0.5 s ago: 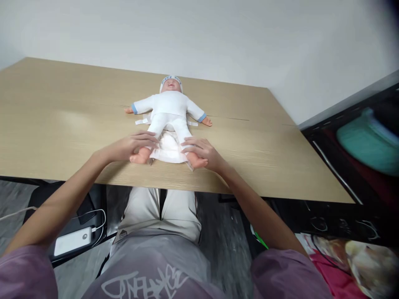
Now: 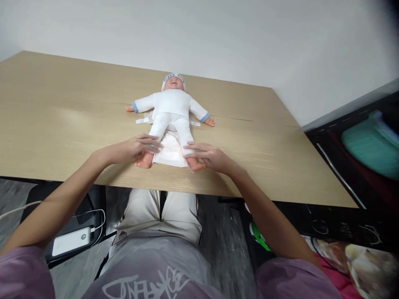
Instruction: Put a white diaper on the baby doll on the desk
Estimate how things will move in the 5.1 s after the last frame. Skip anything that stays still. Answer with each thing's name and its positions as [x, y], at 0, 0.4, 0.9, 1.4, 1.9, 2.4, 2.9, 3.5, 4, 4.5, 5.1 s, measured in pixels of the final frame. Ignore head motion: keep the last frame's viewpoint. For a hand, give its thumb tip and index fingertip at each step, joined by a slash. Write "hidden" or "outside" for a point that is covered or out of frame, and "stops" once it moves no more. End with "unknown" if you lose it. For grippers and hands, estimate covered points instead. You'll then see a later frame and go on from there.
white diaper: [170, 147] [171, 145] [176, 119] [173, 116] [171, 116] [171, 119] [175, 121] [174, 125] stops
left hand: [146, 152]/[162, 154] [154, 156]/[159, 151] [166, 99]/[163, 108] [166, 92]/[163, 101] [166, 93]/[165, 103] [165, 97]/[164, 109] [173, 90]/[172, 91] [190, 122]/[189, 111] [189, 123]/[190, 111] [190, 123]/[190, 110] [189, 123]/[188, 108]
right hand: [196, 155]/[185, 158] [186, 160]/[178, 151] [189, 110]/[185, 111] [186, 99]/[185, 106] [180, 103]/[174, 96] [184, 110]/[179, 100] [196, 124]/[202, 126] [201, 117]/[203, 127] [193, 104]/[194, 116] [190, 107]/[190, 115] [189, 108]/[188, 114]

